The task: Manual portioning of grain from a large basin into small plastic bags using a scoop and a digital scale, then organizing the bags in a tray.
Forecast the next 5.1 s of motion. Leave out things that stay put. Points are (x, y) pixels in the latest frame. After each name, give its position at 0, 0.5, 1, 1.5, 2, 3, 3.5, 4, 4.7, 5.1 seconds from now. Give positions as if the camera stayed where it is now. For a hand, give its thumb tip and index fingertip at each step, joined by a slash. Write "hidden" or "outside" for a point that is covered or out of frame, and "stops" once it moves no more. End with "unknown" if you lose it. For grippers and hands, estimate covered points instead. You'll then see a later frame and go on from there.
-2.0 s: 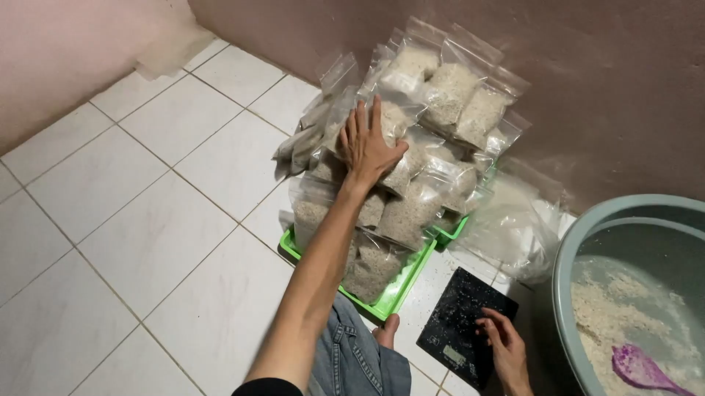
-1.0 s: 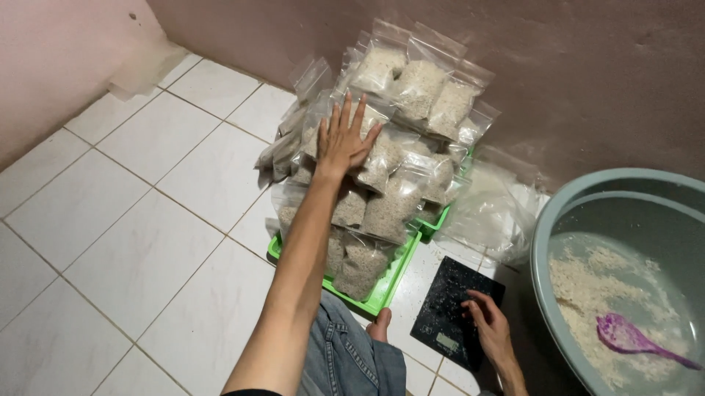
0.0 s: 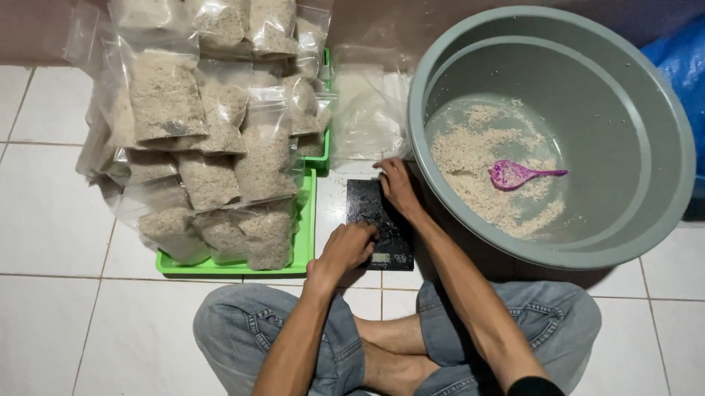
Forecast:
clear plastic zip bag: hidden (373, 122) (371, 123) (381, 231) (401, 263) (379, 257) (382, 256) (388, 246) (381, 250) (382, 241)
left hand: (370, 243)/(374, 235) (376, 240)/(379, 232) (371, 237)/(375, 225) (409, 262)/(365, 194) (426, 301)/(393, 225) (412, 284)/(379, 222) (402, 261)/(379, 213) (404, 275)/(386, 221) (388, 243)/(372, 209) (379, 235)/(371, 206)
right hand: (382, 176)/(373, 166) (374, 145)/(371, 145) (375, 149)/(377, 148) (387, 236)/(387, 227) (412, 254)/(406, 238) (384, 251)/(381, 230) (380, 258)/(381, 238) (402, 249)/(396, 224) (414, 258)/(390, 236) (422, 257)/(398, 233)

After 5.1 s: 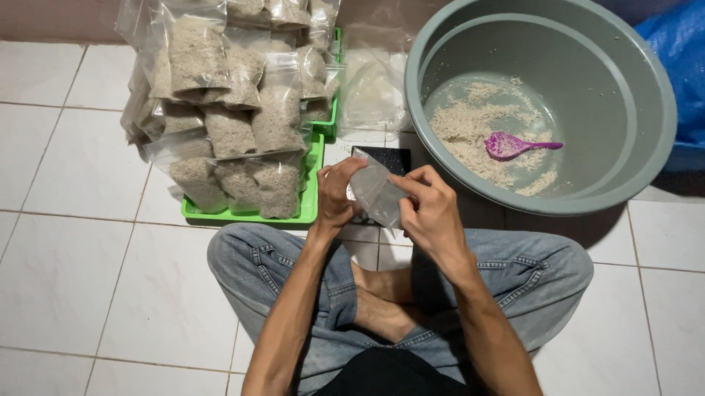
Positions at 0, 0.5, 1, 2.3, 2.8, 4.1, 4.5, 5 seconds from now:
clear plastic zip bag: (376, 191) (375, 196) (378, 200) (375, 200) (375, 202) (378, 198) (389, 199) (386, 196)
left hand: (375, 192)/(368, 162) (382, 196)/(366, 169) (386, 200)/(372, 162) (358, 155)/(360, 165) (355, 158)/(353, 175) (355, 159)/(358, 160) (408, 224)/(385, 153) (406, 222)/(388, 168)
right hand: (410, 199)/(388, 177) (408, 200)/(384, 177) (412, 200)/(388, 177) (406, 207)/(383, 189) (404, 206)/(381, 191) (405, 201)/(381, 181) (406, 195)/(388, 173) (388, 231)/(398, 162)

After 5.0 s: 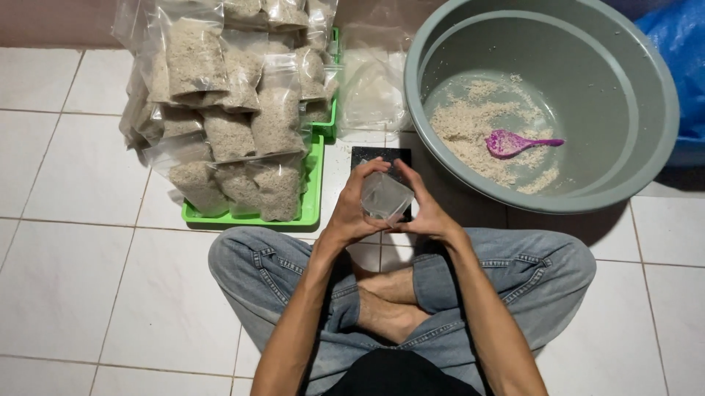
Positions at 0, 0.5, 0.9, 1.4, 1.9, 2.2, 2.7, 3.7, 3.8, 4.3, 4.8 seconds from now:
purple plastic scoop: (513, 144) (513, 144) (513, 144) (513, 144) (504, 160) (510, 158) (558, 179) (589, 132) (594, 125) (544, 127) (563, 141)
clear plastic zip bag: (386, 197) (387, 198) (396, 178) (517, 135) (513, 158) (501, 146) (500, 143) (515, 142) (517, 140) (513, 141) (509, 144)
left hand: (406, 222)/(387, 168) (404, 224)/(387, 173) (418, 204)/(399, 144) (558, 163)/(545, 90) (524, 181)/(515, 125) (521, 164)/(495, 118) (518, 159)/(494, 109) (534, 168)/(507, 105) (536, 168)/(509, 104) (524, 162)/(502, 103) (520, 160)/(502, 111)
right hand: (387, 232)/(397, 163) (368, 228)/(371, 173) (372, 217)/(384, 170) (489, 182)/(508, 124) (540, 154)/(535, 151) (548, 152)/(542, 152) (588, 166)/(589, 171) (640, 145)/(623, 150) (649, 138)/(629, 146) (578, 141)/(570, 129) (591, 157)/(597, 160)

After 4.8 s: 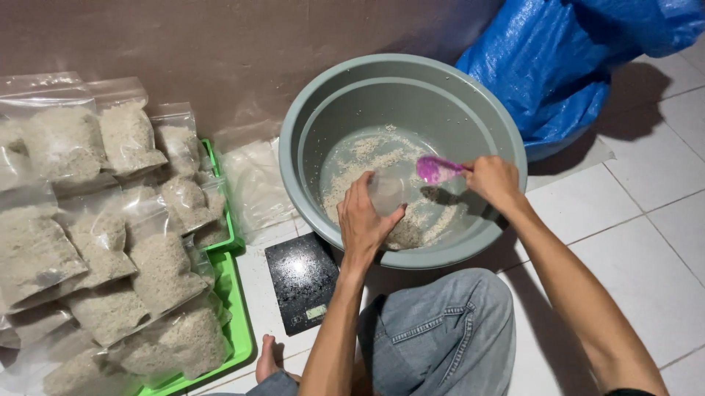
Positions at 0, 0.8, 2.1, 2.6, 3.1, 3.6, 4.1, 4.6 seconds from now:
purple plastic scoop: (439, 169) (435, 195) (440, 159) (414, 202) (434, 164) (403, 175) (427, 152) (413, 211)
right hand: (465, 176)/(471, 175) (458, 193)/(455, 199) (459, 159)/(463, 166) (433, 184)/(430, 185) (477, 170)/(461, 165) (443, 181)/(423, 174) (462, 169)/(454, 158) (432, 205)/(424, 207)

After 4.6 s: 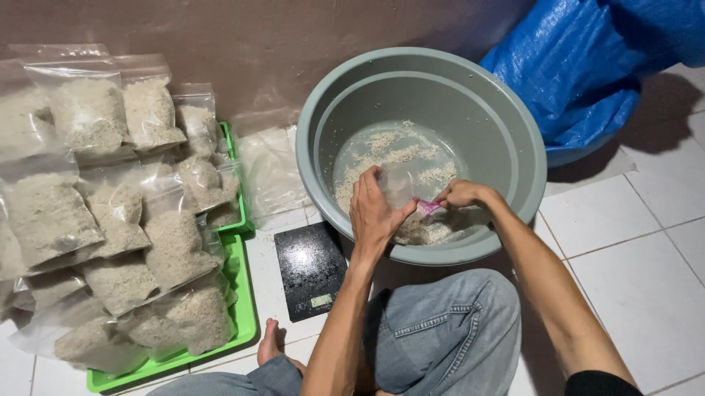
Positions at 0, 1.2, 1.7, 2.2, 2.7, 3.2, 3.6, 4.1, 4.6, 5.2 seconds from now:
purple plastic scoop: (425, 208) (419, 172) (439, 194) (423, 208) (443, 149) (431, 158) (432, 210) (424, 201) stops
clear plastic zip bag: (399, 194) (400, 196) (399, 194) (397, 191) (401, 188) (400, 187) (407, 193) (401, 191) (401, 202) (384, 184)
left hand: (417, 200)/(381, 169) (416, 202)/(380, 165) (414, 201)/(379, 167) (413, 200)/(379, 167) (417, 203)/(383, 164) (416, 203)/(381, 165) (422, 207)/(388, 167) (357, 190)/(344, 171) (364, 197)/(356, 175) (402, 204)/(366, 160)
right hand: (445, 203)/(436, 204) (465, 182)/(441, 171) (460, 200)/(463, 196) (444, 206)/(435, 209) (483, 163)/(471, 152) (471, 171)/(457, 159) (436, 208)/(430, 172) (435, 167)/(424, 172) (424, 179)/(422, 181) (422, 160)/(413, 157)

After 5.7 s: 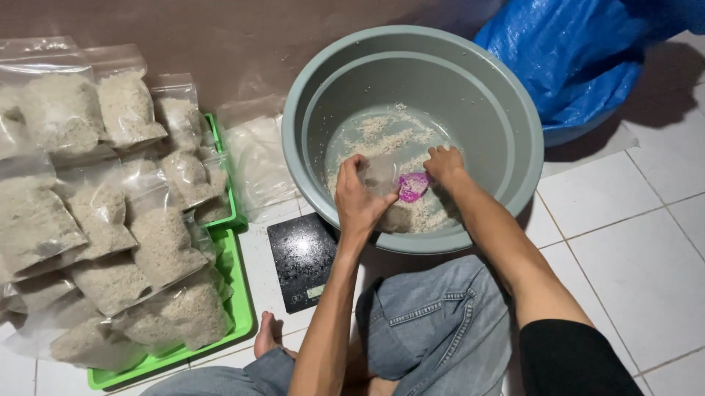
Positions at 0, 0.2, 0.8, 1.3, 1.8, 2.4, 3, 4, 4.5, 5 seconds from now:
purple plastic scoop: (414, 186) (414, 188) (417, 171) (408, 188) (441, 141) (409, 157) (429, 159) (415, 194) stops
clear plastic zip bag: (380, 181) (380, 182) (380, 184) (385, 182) (389, 181) (391, 178) (390, 179) (391, 177) (397, 181) (338, 171)
left hand: (396, 197)/(366, 160) (396, 197)/(367, 160) (395, 199)/(362, 160) (403, 206)/(370, 152) (411, 205)/(375, 147) (408, 198)/(373, 149) (411, 196)/(371, 149) (360, 191)/(345, 157) (370, 184)/(352, 152) (314, 178)/(312, 180)
right hand: (436, 166)/(431, 167) (440, 177)/(430, 170) (440, 162)/(444, 155) (424, 186)/(430, 193) (479, 150)/(489, 168) (441, 163)/(441, 159) (456, 176)/(459, 179) (423, 173)/(417, 173) (438, 159)/(423, 164) (385, 144)/(365, 158)

